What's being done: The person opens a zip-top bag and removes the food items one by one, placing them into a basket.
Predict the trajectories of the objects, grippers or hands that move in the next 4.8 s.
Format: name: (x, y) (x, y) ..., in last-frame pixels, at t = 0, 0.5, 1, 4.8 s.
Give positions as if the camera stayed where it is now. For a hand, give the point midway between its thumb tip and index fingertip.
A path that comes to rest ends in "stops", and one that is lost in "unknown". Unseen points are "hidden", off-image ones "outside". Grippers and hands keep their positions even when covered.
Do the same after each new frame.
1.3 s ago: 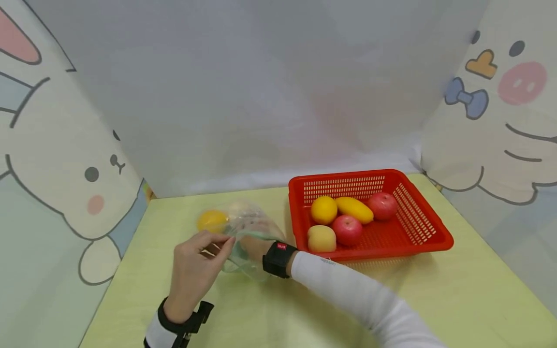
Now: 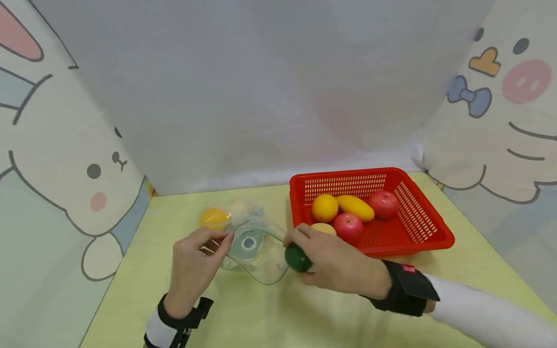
dark green avocado: (298, 257) (359, 221) (370, 223) (377, 240)
right hand: (296, 263) (357, 230) (372, 232) (251, 244)

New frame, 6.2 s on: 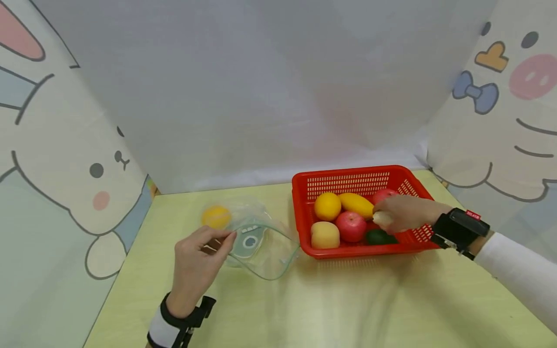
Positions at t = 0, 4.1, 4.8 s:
clear zip-top bag with green seal: (250, 238) (238, 229) (243, 233)
cream-colored lumpy food item: (383, 217) (400, 225) (400, 225)
left hand: (241, 236) (251, 244) (245, 239)

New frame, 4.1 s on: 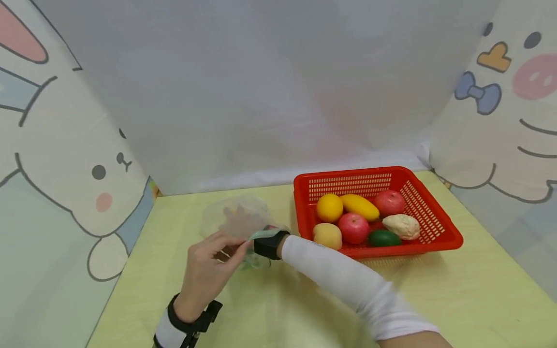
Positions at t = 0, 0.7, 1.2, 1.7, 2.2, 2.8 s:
yellow lemon: hidden hidden (297, 254) (321, 206) (316, 211) hidden
left hand: (253, 246) (247, 240) (245, 236) stops

